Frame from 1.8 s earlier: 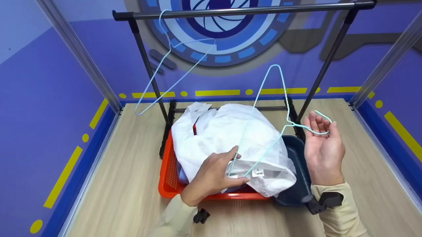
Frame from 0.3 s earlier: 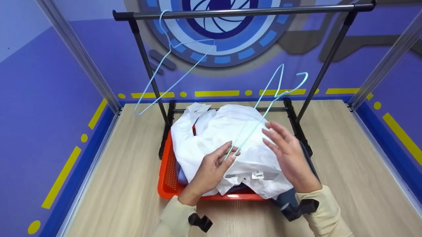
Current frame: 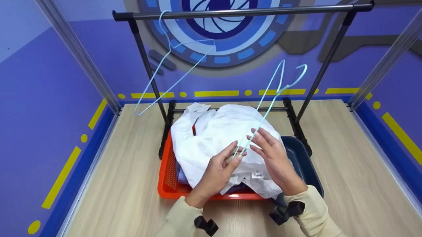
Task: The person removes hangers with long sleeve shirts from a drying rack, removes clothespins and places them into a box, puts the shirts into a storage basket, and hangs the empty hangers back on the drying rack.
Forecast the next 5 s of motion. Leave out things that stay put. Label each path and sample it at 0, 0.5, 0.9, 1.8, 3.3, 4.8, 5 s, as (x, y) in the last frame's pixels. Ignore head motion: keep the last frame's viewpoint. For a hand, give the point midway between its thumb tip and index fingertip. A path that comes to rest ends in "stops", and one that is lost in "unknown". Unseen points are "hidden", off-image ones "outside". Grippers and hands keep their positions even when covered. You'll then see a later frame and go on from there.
light blue wire hanger: (268, 104) (271, 100) (279, 97) (293, 80) (306, 64) (304, 72) (304, 72)
left hand: (241, 151) (249, 152) (249, 159) (235, 175) (230, 177) (230, 171) (228, 167)
right hand: (259, 134) (258, 131) (273, 124) (296, 105) (311, 83) (288, 129) (280, 142)

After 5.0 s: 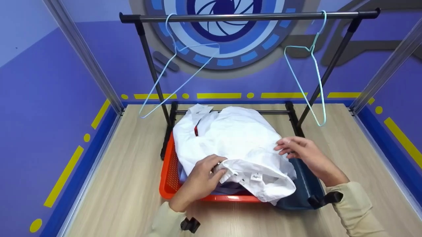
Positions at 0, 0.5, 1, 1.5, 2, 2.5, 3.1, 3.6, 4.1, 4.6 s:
white long sleeve shirt: (233, 145) (233, 143) (232, 141) (233, 141) (232, 139) (230, 136) (229, 136) (228, 133) (230, 133) (233, 132)
left hand: (230, 168) (227, 159) (225, 155) (225, 154) (229, 159) (237, 160) (247, 161) (250, 159) (239, 149) (241, 148)
right hand: (282, 145) (274, 178) (276, 179) (279, 165) (275, 155) (259, 153) (244, 153) (253, 148) (257, 145) (245, 153)

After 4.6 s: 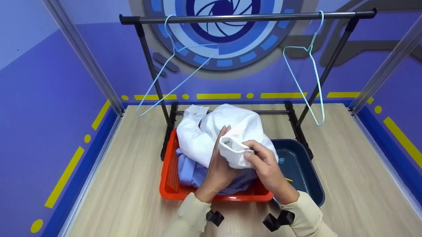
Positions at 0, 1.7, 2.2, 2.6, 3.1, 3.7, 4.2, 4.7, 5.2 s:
white long sleeve shirt: (232, 132) (228, 134) (230, 134) (229, 134) (227, 136) (232, 136) (239, 134) stops
left hand: (240, 147) (236, 138) (245, 140) (244, 143) (229, 139) (212, 135) (229, 134) (239, 136) (243, 144)
right hand: (244, 153) (244, 155) (245, 144) (246, 137) (250, 138) (258, 139) (258, 139) (248, 143) (252, 143)

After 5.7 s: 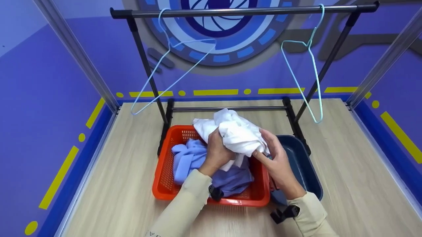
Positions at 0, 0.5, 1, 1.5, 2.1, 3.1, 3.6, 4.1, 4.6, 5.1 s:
white long sleeve shirt: (235, 134) (234, 131) (234, 127) (223, 123) (207, 117) (194, 134) (203, 146) (212, 152) (219, 152) (217, 154)
left hand: (235, 141) (233, 131) (230, 126) unknown
right hand: (259, 143) (269, 157) (263, 164) (265, 160) (267, 156) (267, 157) (267, 155) (262, 156) (261, 159) (261, 160)

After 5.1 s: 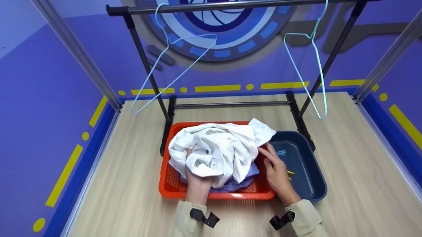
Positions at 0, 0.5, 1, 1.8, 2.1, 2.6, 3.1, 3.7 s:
right hand: (263, 156) (264, 156) (274, 143) (253, 141) (242, 153) (235, 165) (231, 159) (229, 183)

